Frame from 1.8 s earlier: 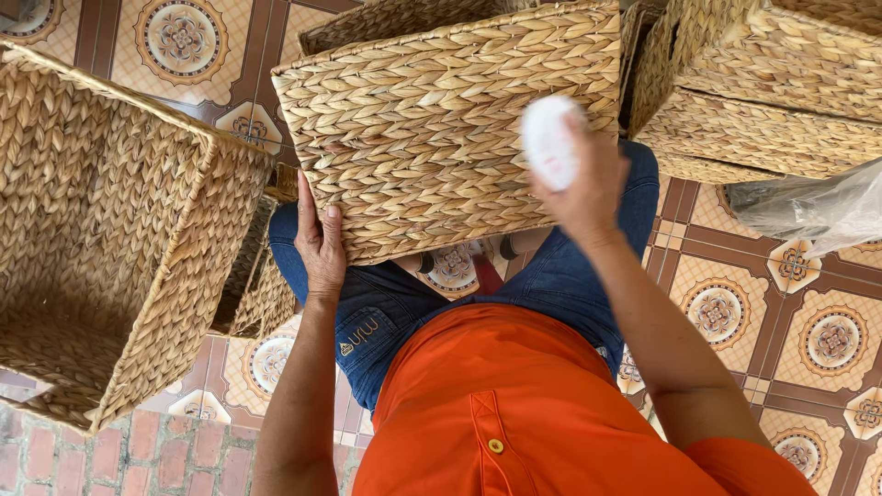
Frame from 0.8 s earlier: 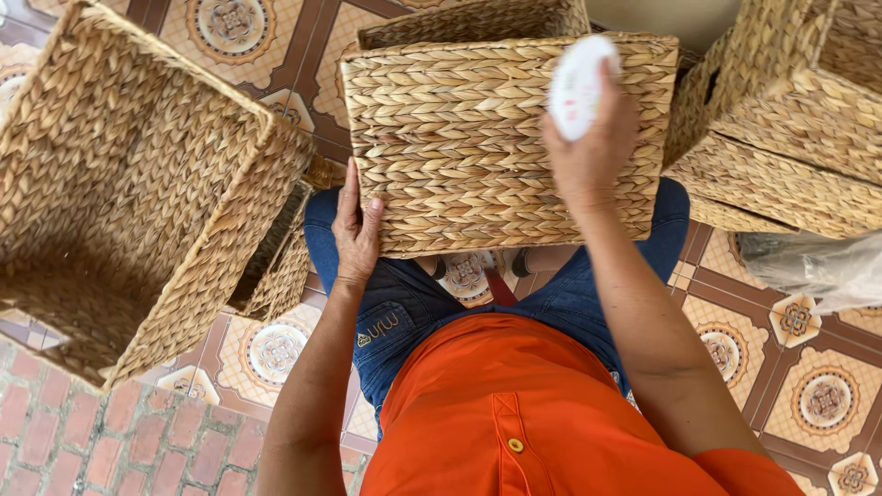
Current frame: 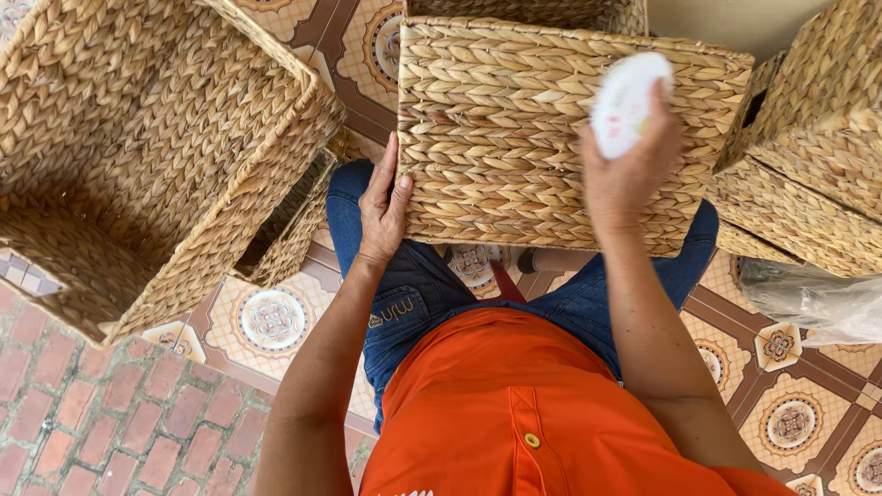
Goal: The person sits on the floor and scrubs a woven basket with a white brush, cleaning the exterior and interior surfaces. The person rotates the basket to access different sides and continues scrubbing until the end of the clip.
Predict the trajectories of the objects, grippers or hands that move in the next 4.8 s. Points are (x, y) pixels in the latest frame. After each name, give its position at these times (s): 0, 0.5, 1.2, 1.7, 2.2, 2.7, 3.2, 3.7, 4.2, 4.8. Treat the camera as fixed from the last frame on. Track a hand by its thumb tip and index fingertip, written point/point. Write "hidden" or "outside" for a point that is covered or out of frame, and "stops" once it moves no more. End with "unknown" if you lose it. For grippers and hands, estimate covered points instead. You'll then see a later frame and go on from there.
white oval scrub brush: (630, 105) (465, 129) (424, 156) (472, 194) (548, 217) (413, 221) (466, 212) (587, 184) (452, 154) (585, 143)
left hand: (408, 174)/(390, 135) (400, 175)/(386, 139) (390, 170)/(389, 142) (390, 165)/(388, 132) (387, 165)/(386, 133) (384, 163)/(383, 131) (385, 163)/(384, 132) (406, 178)/(383, 131) (408, 176)/(386, 131) (420, 177)/(393, 129)
right hand: (582, 126)/(665, 86) (445, 170)/(483, 105) (413, 195)/(433, 133) (457, 225)/(481, 172) (531, 250)/(558, 200) (424, 258)/(413, 209) (455, 244)/(472, 192) (557, 212)/(604, 166) (445, 190)/(467, 127) (546, 171)/(613, 128)

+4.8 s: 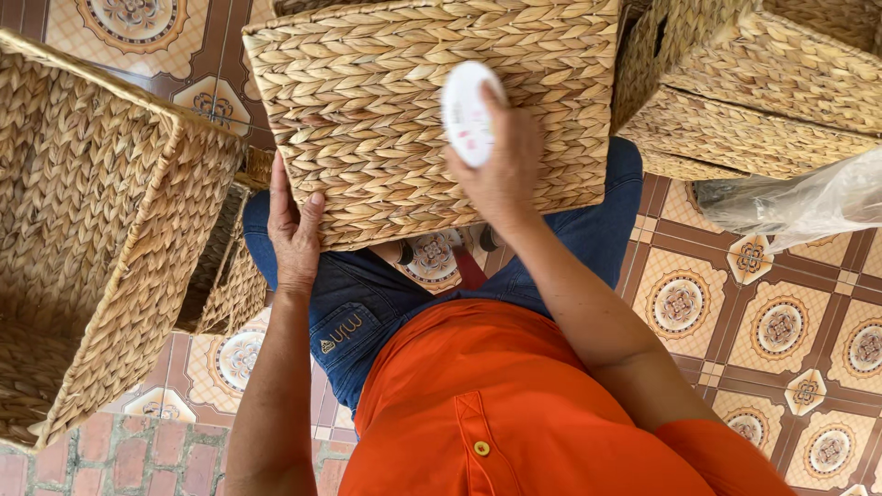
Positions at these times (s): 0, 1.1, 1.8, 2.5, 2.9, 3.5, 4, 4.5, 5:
white oval scrub brush: (473, 113) (622, 22) (601, 74) (550, 133) (501, 168) (589, 173) (527, 119) (355, 102) (479, 36)
right hand: (449, 150)/(490, 92) (583, 54)/outside (563, 103)/(631, 49) (522, 162)/(574, 111) (473, 197)/(517, 147) (556, 199)/(609, 157) (508, 149)/(550, 90) (351, 146)/(364, 71) (457, 75)/(501, 5)

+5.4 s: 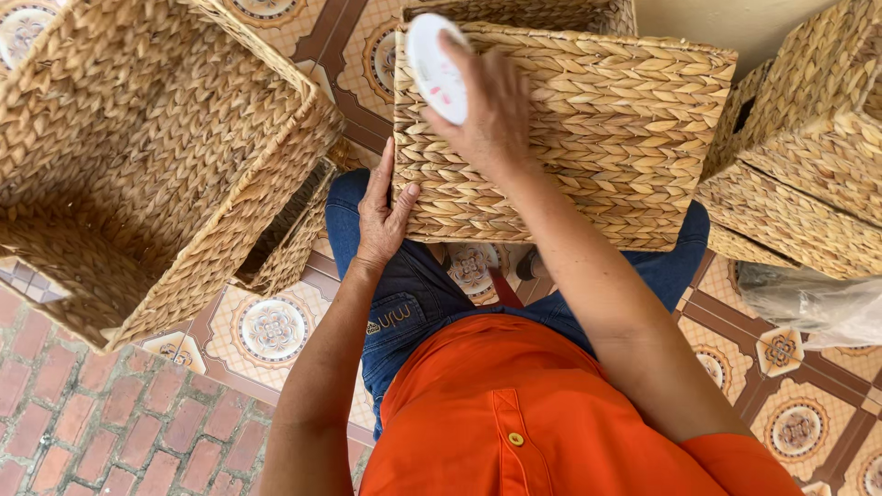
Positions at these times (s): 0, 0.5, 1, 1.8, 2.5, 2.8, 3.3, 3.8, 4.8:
white oval scrub brush: (440, 69) (511, 91) (601, 129) (588, 161) (519, 193) (553, 214) (538, 220) (467, 206) (579, 151)
left hand: (418, 183)/(390, 140) (418, 183)/(390, 139) (407, 179)/(392, 141) (402, 175)/(392, 138) (395, 172)/(390, 139) (396, 171)/(390, 139) (399, 173)/(393, 138) stops
right hand: (428, 117)/(455, 44) (477, 128)/(528, 70) (565, 155)/(631, 105) (561, 190)/(611, 140) (499, 224)/(531, 171) (527, 239)/(566, 195) (521, 248)/(553, 202) (454, 242)/(475, 187) (554, 182)/(604, 134)

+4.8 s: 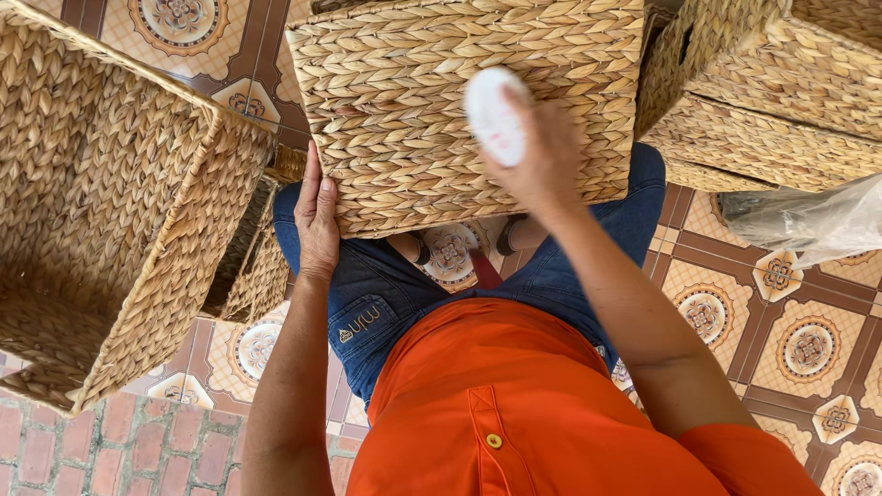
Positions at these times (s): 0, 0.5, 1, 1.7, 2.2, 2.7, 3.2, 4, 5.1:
woven rectangular basket: (471, 113) (474, 111) (473, 109) (476, 111) (479, 109) (477, 103) (491, 108) (483, 142) (489, 121)
white oval scrub brush: (498, 116) (469, 98) (626, 28) (649, 53) (428, 138) (646, 157) (766, 70) (700, 107) (682, 88)
left hand: (330, 179)/(311, 144) (330, 179)/(312, 144) (332, 180)/(314, 145) (332, 181)/(314, 146) (341, 180)/(321, 143) (357, 177)/(323, 139) (261, 131)/(245, 52) (292, 218)/(287, 169) (339, 138)/(337, 124)
right hand: (485, 152)/(512, 93) (446, 137)/(482, 74) (583, 63)/(657, 3) (603, 82)/(677, 31) (415, 180)/(434, 112) (627, 167)/(680, 139) (788, 54)/(826, 18) (722, 108)/(719, 89) (713, 85)/(681, 79)

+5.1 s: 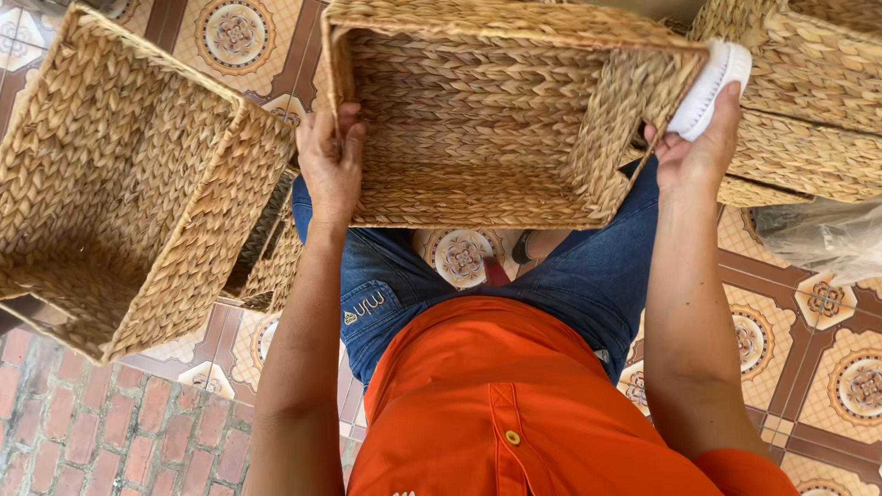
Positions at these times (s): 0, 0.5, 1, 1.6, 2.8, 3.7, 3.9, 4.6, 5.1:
woven rectangular basket: (503, 117) (489, 114) (497, 119) (486, 111) (489, 120) stops
white oval scrub brush: (708, 91) (725, 97) (430, 163) (476, 153) (536, 145) (569, 159) (427, 184) (469, 151) (534, 141)
left hand: (355, 128)/(354, 113) (339, 161)/(348, 136) (337, 169)/(347, 142) (340, 172)/(346, 144) (350, 178)/(355, 153) stops
right hand: (741, 87)/(708, 83) (756, 116)/(738, 100) (421, 195)/(433, 147) (463, 172)/(469, 132) (525, 167)/(547, 130) (548, 186)/(575, 141) (423, 219)/(428, 177) (446, 153)/(460, 125) (527, 163)/(539, 123)

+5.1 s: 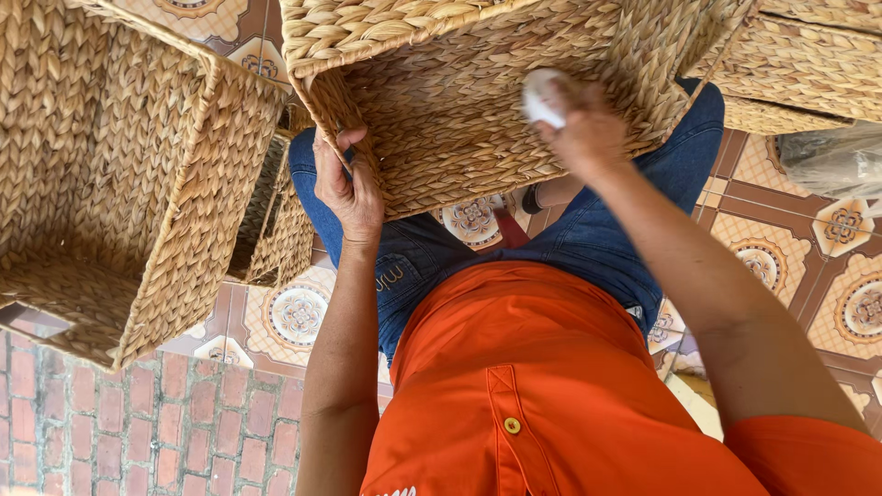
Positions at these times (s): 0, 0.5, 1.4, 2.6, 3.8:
white oval scrub brush: (547, 99) (409, 166) (449, 159) (501, 119) (468, 150)
right hand: (540, 125)/(552, 78) (411, 196)/(404, 159) (450, 195)/(445, 151) (492, 147)/(508, 99) (464, 184)/(459, 140)

